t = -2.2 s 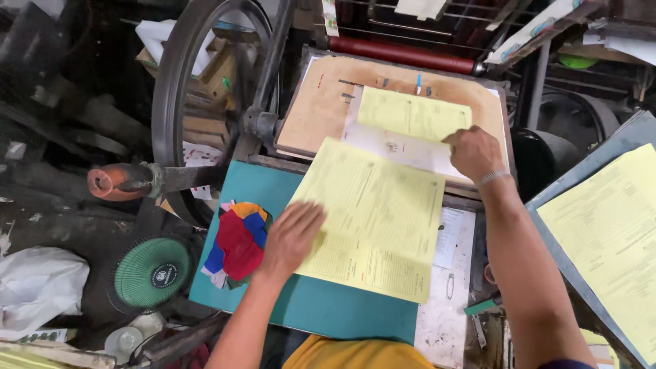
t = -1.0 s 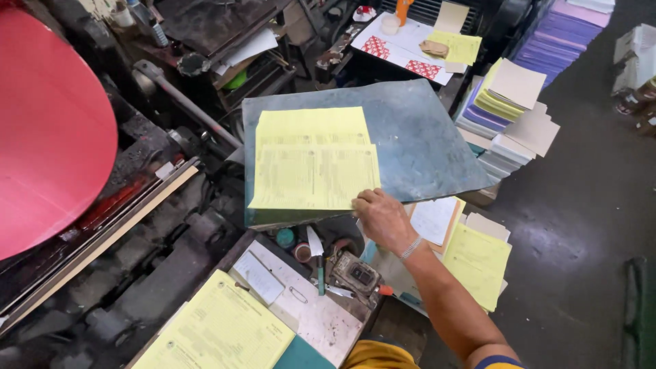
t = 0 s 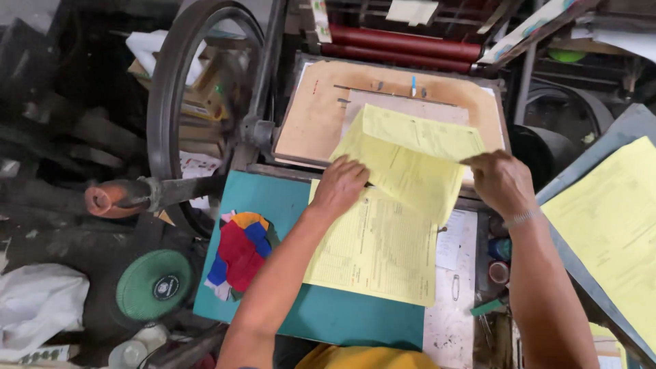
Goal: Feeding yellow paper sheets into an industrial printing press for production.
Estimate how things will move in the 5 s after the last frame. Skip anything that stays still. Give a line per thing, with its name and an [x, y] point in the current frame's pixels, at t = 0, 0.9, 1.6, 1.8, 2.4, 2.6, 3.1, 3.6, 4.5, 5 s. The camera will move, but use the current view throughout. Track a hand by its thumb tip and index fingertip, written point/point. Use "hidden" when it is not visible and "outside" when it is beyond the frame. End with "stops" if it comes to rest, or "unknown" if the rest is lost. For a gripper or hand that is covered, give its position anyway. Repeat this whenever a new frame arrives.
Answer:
yellow printed sheet: [398, 176] [376, 243] [376, 243] [376, 243] [376, 243] hidden hidden hidden hidden hidden
yellow printed sheet: [422, 135] hidden hidden hidden [388, 161] [372, 223] [379, 272] stops
yellow printed sheet: [610, 236] [610, 236] [644, 236] [644, 237] [431, 141] [411, 115] [401, 118] [404, 117] [410, 116] [378, 213]
yellow printed sheet: hidden hidden hidden hidden [619, 232] [619, 232] [619, 232] [642, 234] [495, 192] [417, 113]
left hand: [362, 182]/[365, 172] [339, 290]/[313, 235] [334, 288]/[299, 234] [321, 253]/[290, 218] [361, 175]/[361, 158] [326, 232]/[332, 214] [336, 297]/[306, 245] [333, 285]/[306, 238] [403, 170]/[394, 129] [324, 241]/[330, 227]
right hand: [479, 167]/[465, 162] [580, 292]/[649, 283] [631, 324]/[639, 314] [633, 334]/[630, 327] [486, 178]/[472, 171] [459, 143]/[449, 138] [469, 215]/[476, 191] [640, 322]/[637, 311] [558, 258]/[545, 251] [468, 144]/[458, 139]

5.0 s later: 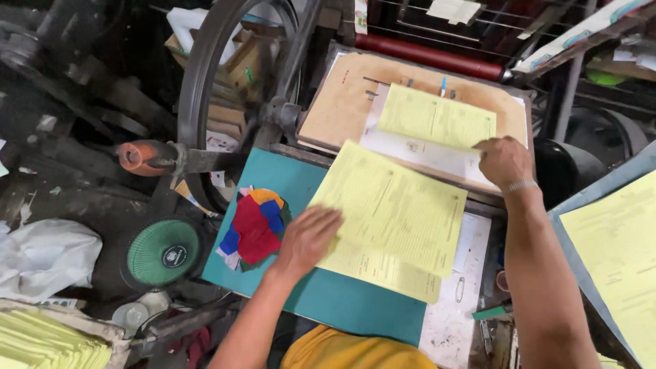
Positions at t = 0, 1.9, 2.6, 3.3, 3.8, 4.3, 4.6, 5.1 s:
yellow printed sheet: [390, 210] [397, 238] hidden hidden hidden hidden hidden hidden
yellow printed sheet: [437, 119] [433, 125] [384, 228] [398, 223] [398, 223] [398, 223] [398, 223] hidden
yellow printed sheet: [620, 261] [532, 200] [426, 115] hidden hidden [435, 119] [411, 158] [389, 235]
yellow printed sheet: hidden hidden [599, 249] [599, 249] [577, 232] [550, 212] [461, 139] [428, 127]
left hand: [334, 233]/[341, 219] [410, 180]/[406, 139] [319, 262]/[331, 247] [347, 266]/[324, 219] [333, 243]/[312, 209] [410, 166]/[404, 127] [374, 173]/[376, 157] [338, 279]/[323, 232]
right hand: [485, 154]/[475, 148] [588, 252]/[573, 247] [471, 143]/[458, 135] [630, 351]/[626, 342] unknown

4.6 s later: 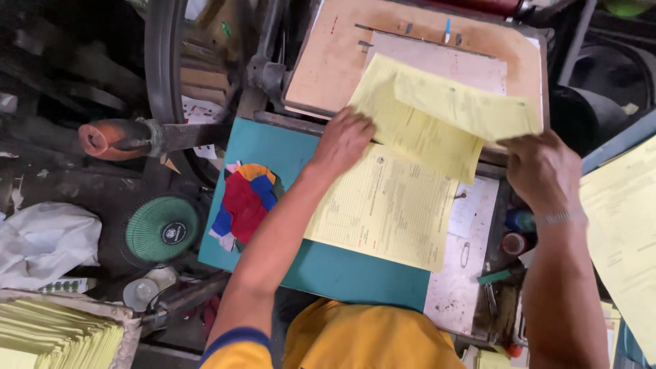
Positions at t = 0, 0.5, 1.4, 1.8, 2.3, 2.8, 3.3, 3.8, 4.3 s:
yellow printed sheet: [410, 128] [382, 218] [382, 218] [382, 218] [382, 218] hidden hidden hidden hidden
yellow printed sheet: [466, 106] [430, 90] hidden hidden [410, 129] [384, 222] [398, 220] stops
yellow printed sheet: [625, 236] [625, 236] [623, 215] [570, 184] [467, 125] [456, 96] stops
yellow printed sheet: hidden hidden hidden hidden [645, 242] [645, 242] outside outside [576, 226]
left hand: [369, 145]/[372, 127] [331, 262]/[314, 213] [335, 247]/[297, 197] [345, 202]/[331, 177] [374, 144]/[373, 125] [322, 251]/[317, 221] [332, 249]/[322, 209] [334, 245]/[316, 202] [376, 177]/[367, 142]
right hand: [517, 147]/[503, 146] [457, 145]/[468, 123] [627, 319]/[630, 315] unknown

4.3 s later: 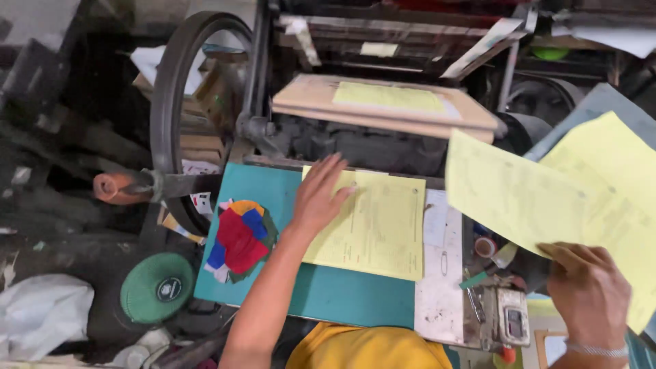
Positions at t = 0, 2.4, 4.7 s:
yellow printed sheet: [518, 195] [387, 93] [387, 93]
yellow printed sheet: [610, 169] [485, 172] hidden
left hand: [351, 189]/[339, 161] [376, 166]/[363, 131] [340, 184]/[334, 163]
right hand: [561, 256]/[544, 248] [546, 221]/[533, 215] [552, 239]/[547, 233]

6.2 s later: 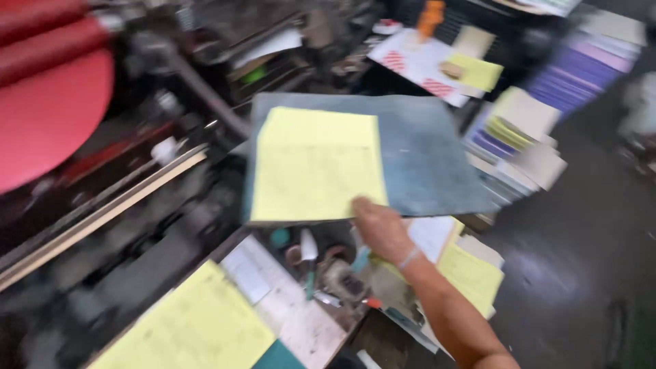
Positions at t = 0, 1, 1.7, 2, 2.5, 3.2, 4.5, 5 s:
yellow printed sheet: hidden [116, 238] [185, 340] [202, 341] [202, 341] [202, 341] hidden hidden
yellow printed sheet: [316, 182] [300, 211] [136, 229] [175, 354] stops
yellow printed sheet: hidden [295, 185] [295, 185] [295, 185] [331, 161] [334, 175] [111, 238] [110, 241]
yellow printed sheet: hidden hidden hidden hidden hidden hidden [296, 191] [321, 171]
left hand: [243, 333]/[213, 299] [176, 333]/[146, 320] outside outside outside outside outside outside
right hand: [358, 224]/[356, 200] [373, 218]/[362, 218] [211, 201]/[205, 203] [209, 244]/[188, 233] [381, 207]/[381, 194] [404, 213]/[394, 213] [231, 244]/[220, 227] [367, 206]/[370, 199]

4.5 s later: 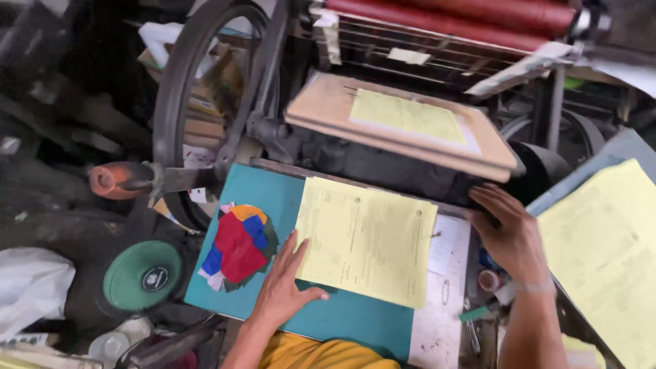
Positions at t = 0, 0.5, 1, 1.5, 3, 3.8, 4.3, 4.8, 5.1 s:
yellow printed sheet: [408, 116] [403, 116] [398, 115] [393, 115] [383, 229] [383, 229] hidden hidden hidden
yellow printed sheet: [605, 251] [623, 252] [621, 269] [463, 162] hidden [416, 123] [365, 219] [369, 231] [368, 227]
yellow printed sheet: hidden hidden hidden [611, 244] [590, 236] [488, 189] [406, 109] [415, 105] hidden
left hand: [326, 296]/[305, 238] [323, 274]/[295, 221] [324, 227]/[311, 203] [389, 178]/[383, 142] [323, 267]/[302, 219] [399, 173]/[391, 131] [312, 249]/[325, 234] [325, 283]/[310, 225] [327, 276]/[300, 223]
right hand: [472, 212]/[480, 192] [612, 324]/[620, 321] [637, 364]/[621, 353] [515, 213]/[500, 208] [615, 336]/[620, 335] [538, 238]/[527, 236] [450, 140]/[444, 137] [407, 298]/[433, 252] [499, 296]/[537, 279]

